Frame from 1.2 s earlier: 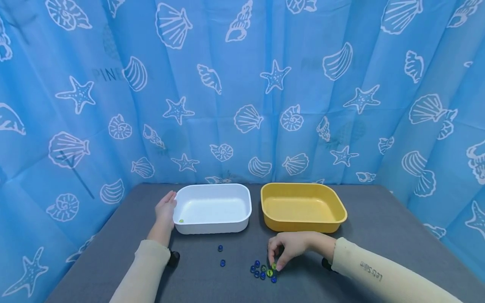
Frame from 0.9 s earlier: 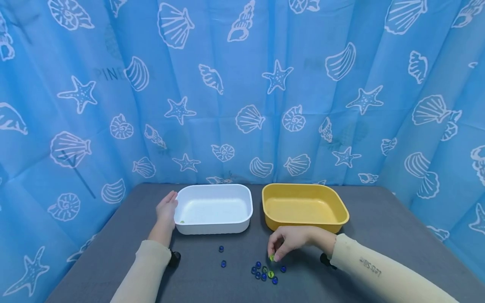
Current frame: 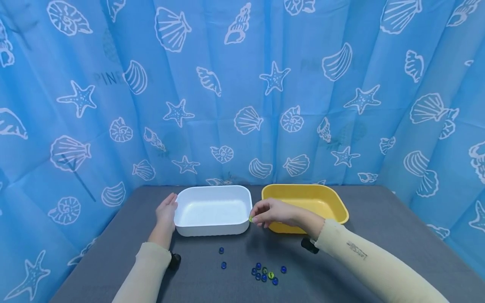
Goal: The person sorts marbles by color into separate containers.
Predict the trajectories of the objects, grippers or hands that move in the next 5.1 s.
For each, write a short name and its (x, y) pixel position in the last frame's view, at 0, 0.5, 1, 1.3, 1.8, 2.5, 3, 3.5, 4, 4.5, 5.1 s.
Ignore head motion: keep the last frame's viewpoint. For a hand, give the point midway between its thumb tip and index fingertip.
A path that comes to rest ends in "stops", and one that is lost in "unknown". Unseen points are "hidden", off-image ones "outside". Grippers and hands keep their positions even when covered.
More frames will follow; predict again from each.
yellow-green marble: (251, 219) (239, 205) (227, 202) (223, 207) (221, 214) (222, 219) hidden hidden hidden hidden hidden
right hand: (256, 221) (242, 207) (231, 205) (226, 209) (225, 215) (226, 206) (232, 204) (251, 237) (269, 265) stops

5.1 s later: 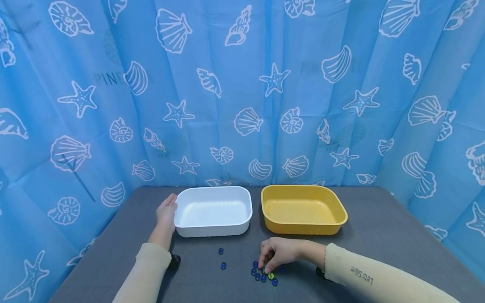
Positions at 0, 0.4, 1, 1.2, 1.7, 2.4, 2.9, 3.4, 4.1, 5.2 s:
dark green marble: (264, 270) (263, 270) (262, 266) (260, 259) (255, 235) (240, 209) (230, 202) (222, 205) (221, 217) hidden
right hand: (268, 268) (268, 267) (266, 264) (264, 258) (260, 235) (244, 210) (234, 203) (226, 207) (225, 214) (246, 233)

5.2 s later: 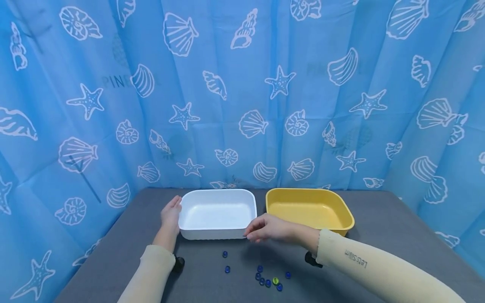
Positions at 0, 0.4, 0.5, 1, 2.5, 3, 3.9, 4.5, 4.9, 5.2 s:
yellow-green marble: (275, 280) (275, 280) (275, 280) (275, 280) (273, 277) (268, 269) (252, 225) (235, 207) (226, 206) (225, 212)
right hand: (250, 236) (271, 264) (275, 269) (280, 276) (280, 273) (273, 267) (256, 226) (239, 207) (231, 208) (230, 213)

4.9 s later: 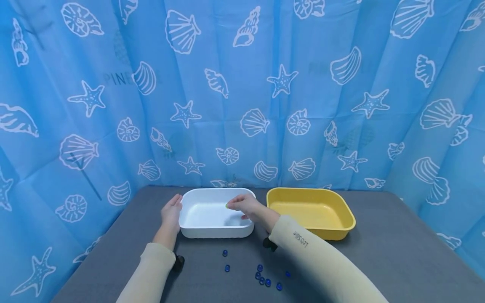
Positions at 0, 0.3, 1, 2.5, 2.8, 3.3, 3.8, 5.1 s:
yellow-green marble: (227, 205) (226, 210) (228, 220) (228, 220) (228, 220) (228, 220) hidden hidden
right hand: (232, 207) (230, 212) (235, 207) (334, 189) (349, 193) (354, 202) stops

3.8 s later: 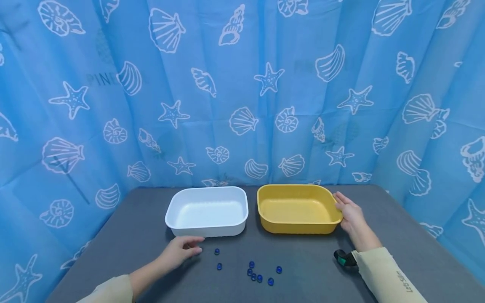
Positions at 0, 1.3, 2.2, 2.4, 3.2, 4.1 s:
blue marble: (217, 252) (217, 252) (230, 245) (239, 236) (268, 209) (285, 215)
left hand: (208, 246) (227, 254) (239, 247) (247, 239) (276, 209) (295, 215)

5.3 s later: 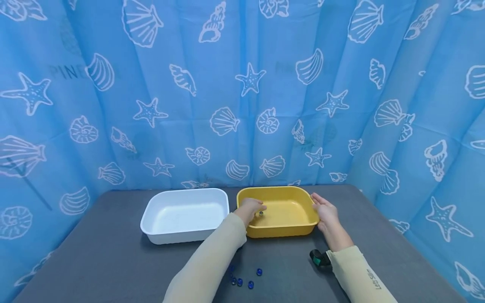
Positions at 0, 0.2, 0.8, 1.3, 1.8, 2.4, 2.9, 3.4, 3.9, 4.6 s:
blue marble: (198, 272) (198, 272) (198, 272) (198, 272) (198, 272) (198, 272) (198, 272) (203, 265) (214, 241) (240, 225)
left hand: (270, 206) (269, 198) (250, 211) (232, 231) (215, 249) (205, 269) (207, 274) (211, 265) (224, 242) (247, 226)

